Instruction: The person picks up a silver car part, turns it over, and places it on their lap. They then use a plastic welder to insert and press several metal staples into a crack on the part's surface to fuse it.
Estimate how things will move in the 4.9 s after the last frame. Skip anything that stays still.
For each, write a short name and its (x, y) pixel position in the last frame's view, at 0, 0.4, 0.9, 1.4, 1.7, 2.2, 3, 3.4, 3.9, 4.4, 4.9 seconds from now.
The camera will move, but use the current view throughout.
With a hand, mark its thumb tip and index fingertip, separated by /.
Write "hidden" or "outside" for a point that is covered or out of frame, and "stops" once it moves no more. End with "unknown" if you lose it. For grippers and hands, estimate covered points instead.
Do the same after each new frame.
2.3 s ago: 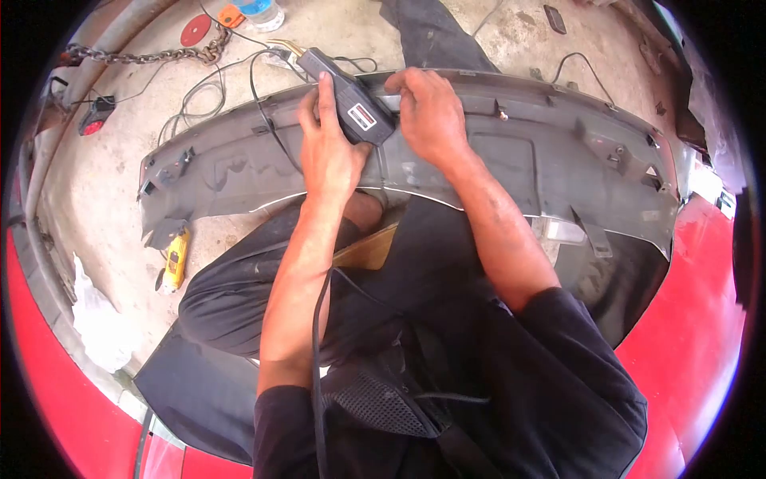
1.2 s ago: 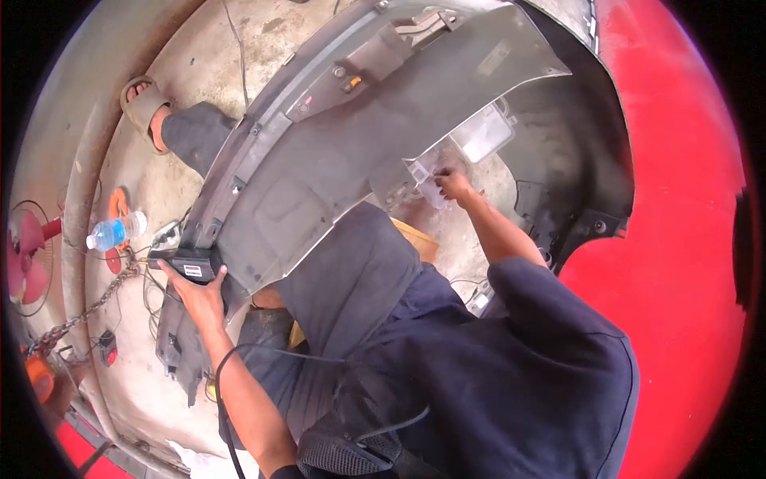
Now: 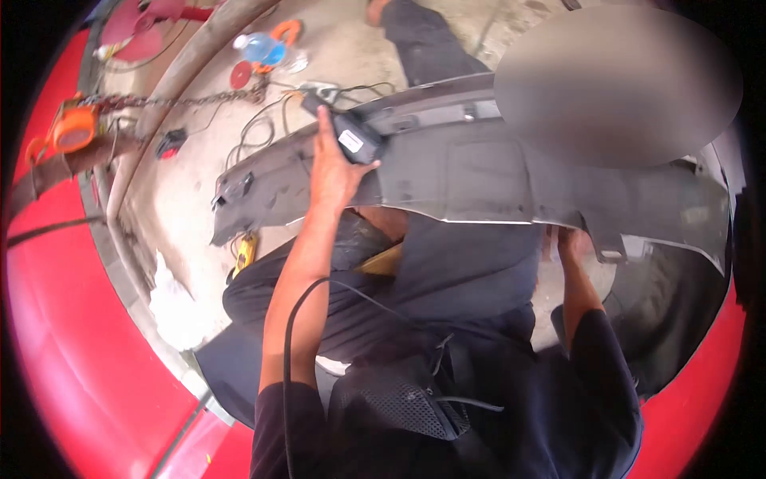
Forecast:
black plastic welder gun: (347, 132) (346, 131) (345, 131) (342, 130) (340, 129) (272, 201) (304, 212) (302, 212) (303, 213) (301, 209) (297, 203)
left hand: (376, 166)/(316, 109) (372, 165)/(317, 109) (372, 167)/(319, 109) (362, 166)/(320, 113) (361, 164)/(321, 111) (288, 234)/(273, 183) (305, 241)/(300, 198) (305, 241)/(298, 196) (306, 242)/(299, 196) (304, 236)/(301, 197) (299, 233)/(302, 207)
right hand: (559, 221)/(565, 218) (570, 225)/(575, 219) (544, 287)/(548, 287) (376, 158)/(376, 156) (385, 149)/(384, 148) (378, 144)/(393, 138) (379, 144)/(381, 147) (380, 144)/(380, 146) (378, 144)/(380, 147) (381, 154)/(378, 149) (383, 159)/(377, 154)

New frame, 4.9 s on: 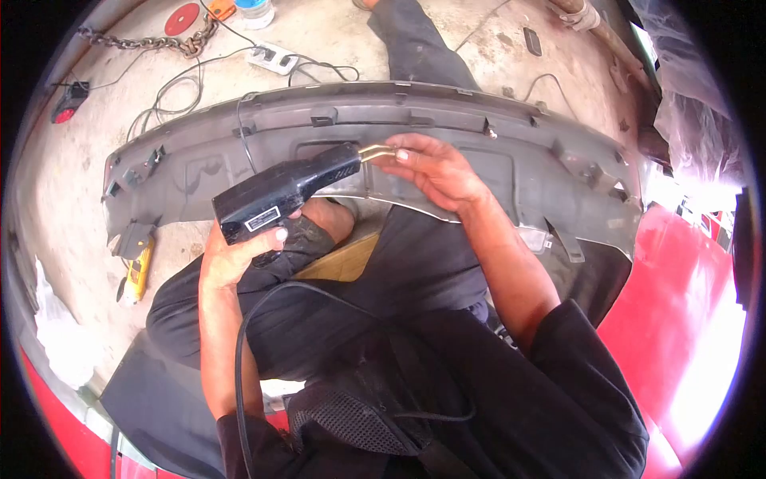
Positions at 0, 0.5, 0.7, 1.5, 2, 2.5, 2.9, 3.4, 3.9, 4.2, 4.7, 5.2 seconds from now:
black plastic welder gun: (280, 192) (280, 191) (255, 192) (273, 206) stops
small wavy metal staple: (396, 152) (397, 148) (357, 163) (365, 183) stops
left hand: (285, 235)/(283, 198) (280, 236)/(271, 192) (248, 230)/(241, 179) (263, 241)/(265, 193) stops
right hand: (400, 152)/(384, 145) (403, 151)/(385, 140) (403, 135)/(383, 130) stops

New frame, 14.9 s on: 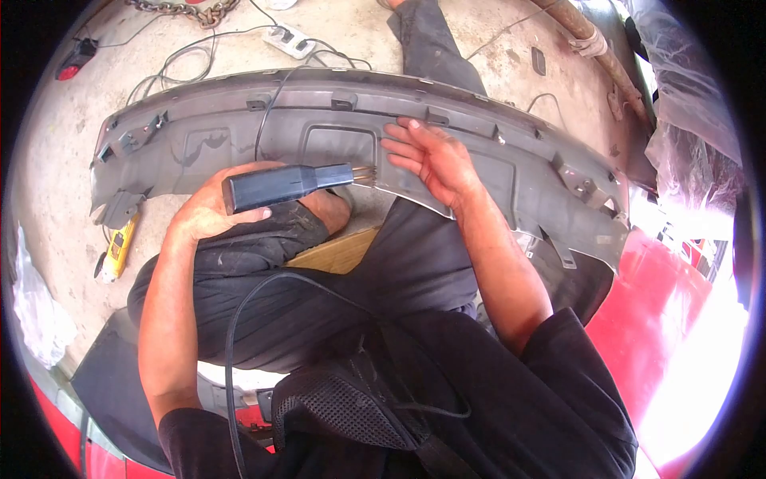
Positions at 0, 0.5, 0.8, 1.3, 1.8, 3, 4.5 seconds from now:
black plastic welder gun: (283, 184) (276, 180) (253, 160) (293, 173) (378, 197) (403, 200) (401, 200)
left hand: (268, 218)/(278, 171) (263, 217)/(271, 168) (250, 199)/(245, 149) (284, 211)/(285, 154) (334, 206)/(346, 177) (386, 230)/(396, 191) (385, 228)/(397, 188)

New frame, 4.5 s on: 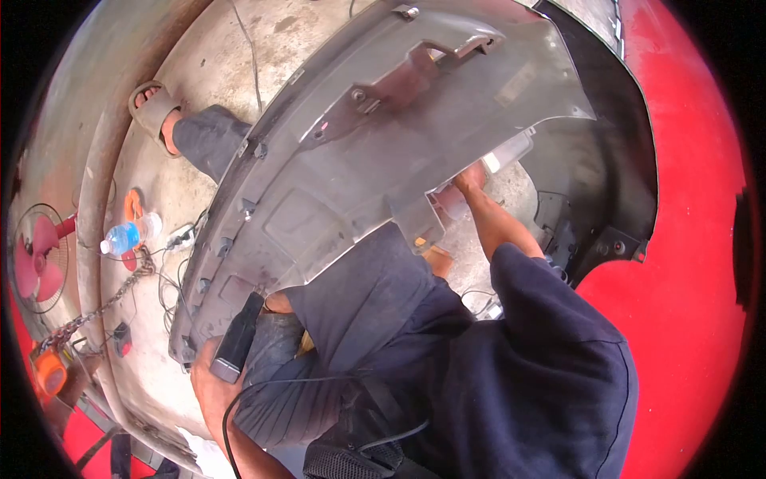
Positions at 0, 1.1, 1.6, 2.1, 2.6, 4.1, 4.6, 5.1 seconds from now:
black plastic welder gun: (238, 336) (237, 337) (235, 344) (234, 354) (213, 349) (221, 349) stops
right hand: (451, 161)/(458, 156) (473, 166)/(477, 170) (353, 333)/(358, 322) (230, 279)/(234, 271) (231, 278)/(234, 270) (244, 293)/(239, 276) stops

